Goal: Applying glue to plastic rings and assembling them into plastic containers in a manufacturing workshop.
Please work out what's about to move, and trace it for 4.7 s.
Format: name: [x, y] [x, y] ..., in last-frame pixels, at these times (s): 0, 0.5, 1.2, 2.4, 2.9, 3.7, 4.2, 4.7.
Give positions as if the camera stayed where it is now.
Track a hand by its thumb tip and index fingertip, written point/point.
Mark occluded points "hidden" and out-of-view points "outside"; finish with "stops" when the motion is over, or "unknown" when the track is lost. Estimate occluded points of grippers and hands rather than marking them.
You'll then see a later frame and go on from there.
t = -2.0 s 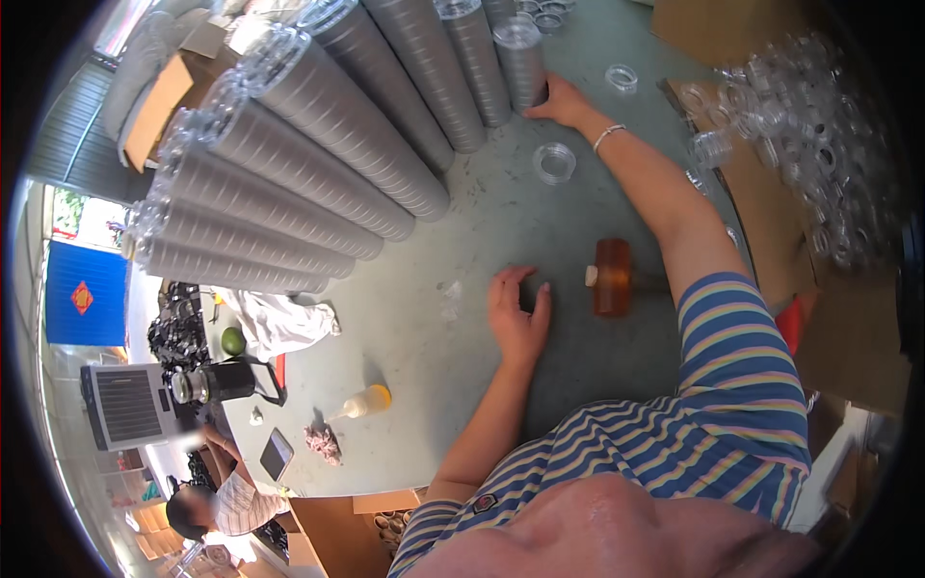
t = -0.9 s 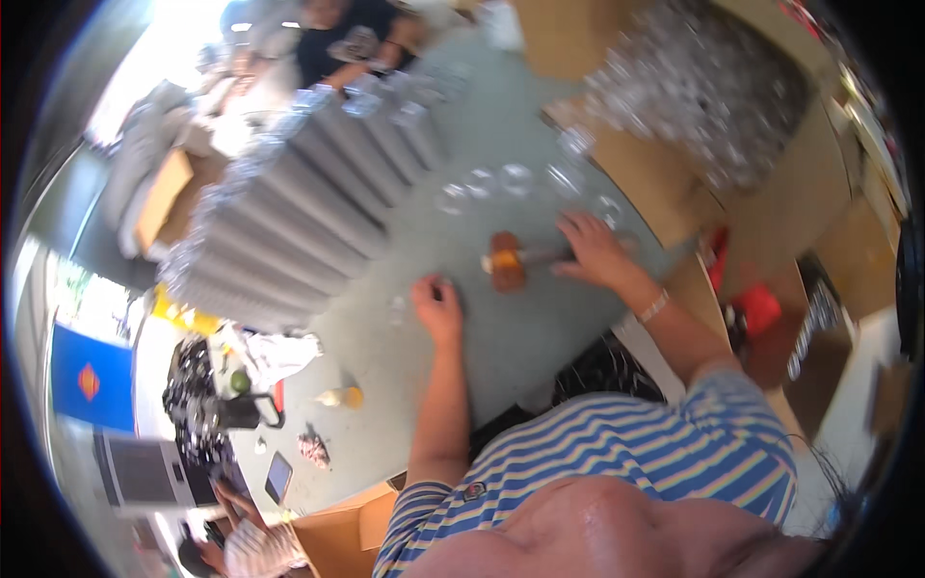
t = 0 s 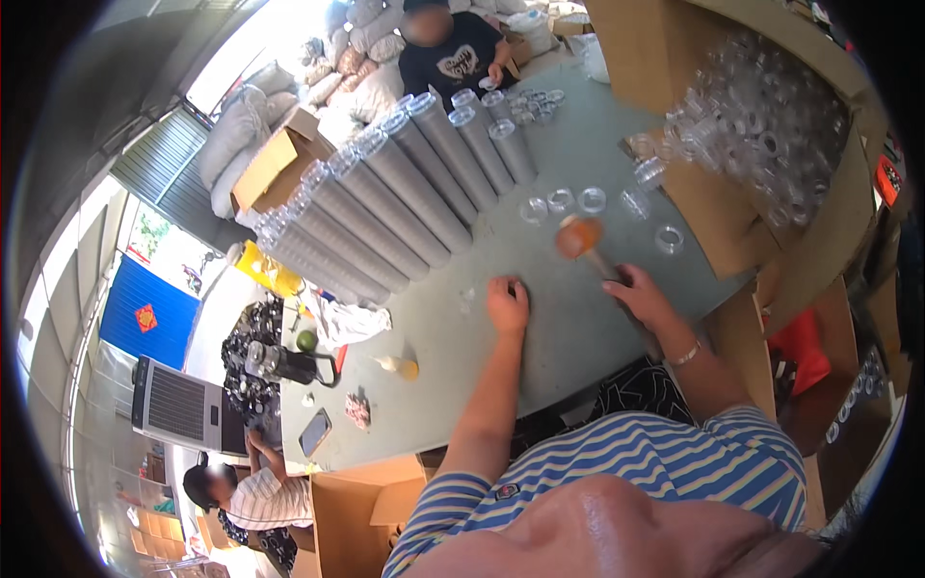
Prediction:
mallet with amber head: [597, 260] [735, 257] [743, 247] stops
clear plastic ring: [669, 238] [669, 238] [668, 238] [572, 261] stops
bunch of clear plastic rings: hidden hidden hidden [736, 155] [701, 167] [721, 168] [703, 173] [703, 168]
right hand: [606, 291]/[606, 279] [729, 245]/[748, 244] [683, 242]/[698, 216] [742, 175]/[756, 157] [719, 175]/[733, 154] [742, 186]/[751, 180] [721, 178]/[743, 164] [719, 177]/[741, 171]

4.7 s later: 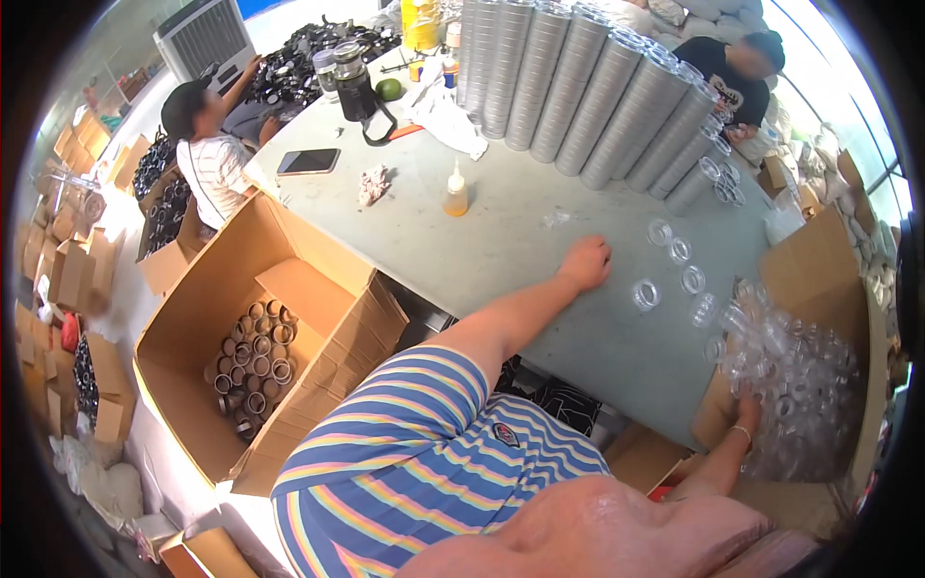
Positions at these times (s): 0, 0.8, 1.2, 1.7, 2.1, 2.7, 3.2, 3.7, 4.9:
bunch of clear plastic rings: [747, 361] [708, 323] stops
left hand: [605, 264]/[603, 260] [600, 266]/[598, 261] [599, 260]/[596, 255] [595, 263]/[593, 257] [601, 264]/[599, 258] [597, 261]/[594, 256] [574, 295]/[584, 274] [563, 325]/[572, 298] [526, 362]/[554, 329]
right hand: [747, 379]/[756, 396] [702, 341]/[718, 358] [701, 335]/[717, 350] [640, 385]/[653, 383] [587, 413]/[574, 412] [510, 518]/[503, 516] [574, 440]/[575, 442] [556, 415]/[561, 413] [541, 389]/[539, 391]

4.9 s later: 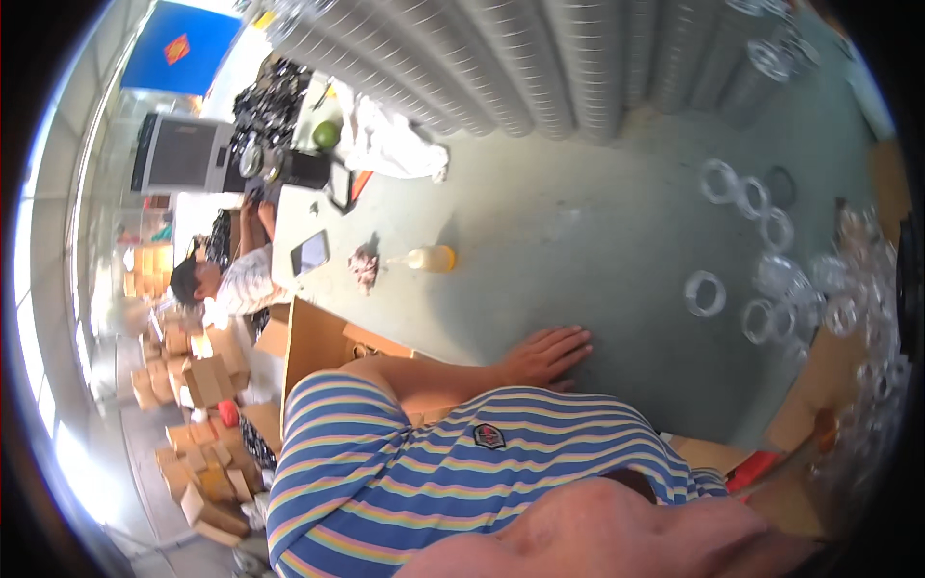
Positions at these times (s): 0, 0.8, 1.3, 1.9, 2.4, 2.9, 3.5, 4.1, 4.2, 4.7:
bunch of clear plastic rings: [788, 301] [788, 301] [788, 301] [788, 301] [788, 301] [788, 301] [744, 271] [758, 278] [748, 285] [746, 296]
left hand: [569, 389]/[592, 352] [573, 341]/[584, 321] [570, 341]/[578, 325] [768, 181]/[771, 161] [781, 208]/[792, 179] [763, 194]/[771, 167] [812, 224]/[822, 201] [755, 218]/[770, 192] [738, 220]/[751, 190] [717, 178]/[727, 137]
right hand: [634, 339]/[634, 338] [657, 418]/[662, 414] [855, 292]/[872, 289] [871, 291]/[885, 298] [866, 206]/[882, 212] [833, 203]/[833, 196] [867, 230]/[876, 236] [793, 230]/[801, 219] [779, 235]/[788, 214] [875, 242]/[886, 248]

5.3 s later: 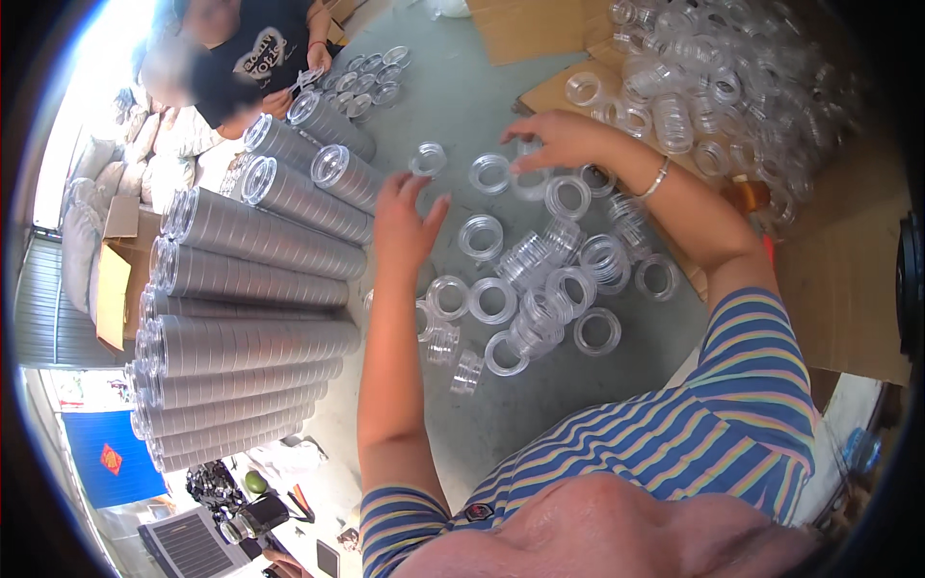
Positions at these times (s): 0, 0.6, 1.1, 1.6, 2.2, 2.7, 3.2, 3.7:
dark ring: [430, 226] [431, 221] [408, 308] [408, 308] [408, 308] [408, 308] [408, 308] [402, 291]
clear plastic ring: hidden [426, 373] [426, 373] [426, 373] [426, 373] [398, 411] [399, 401] [399, 401]
bunch of clear plastic rings: [549, 282] [549, 282] [549, 282] [549, 282] [549, 282] [549, 282] [479, 302] [441, 307]
left hand: [446, 202]/[425, 179] [441, 228]/[440, 218] [427, 254]/[416, 234] [501, 223]/[488, 170] [417, 335]/[397, 293] [427, 424]/[409, 408] [589, 404]/[596, 378] [499, 379]/[488, 372]
right hand: [524, 155]/[521, 128] [605, 126]/[609, 96] [566, 64]/[578, 53] [526, 174]/[524, 136] [607, 72]/[612, 51] [605, 94]/[606, 70] [509, 318]/[468, 291] [403, 293]/[402, 270]

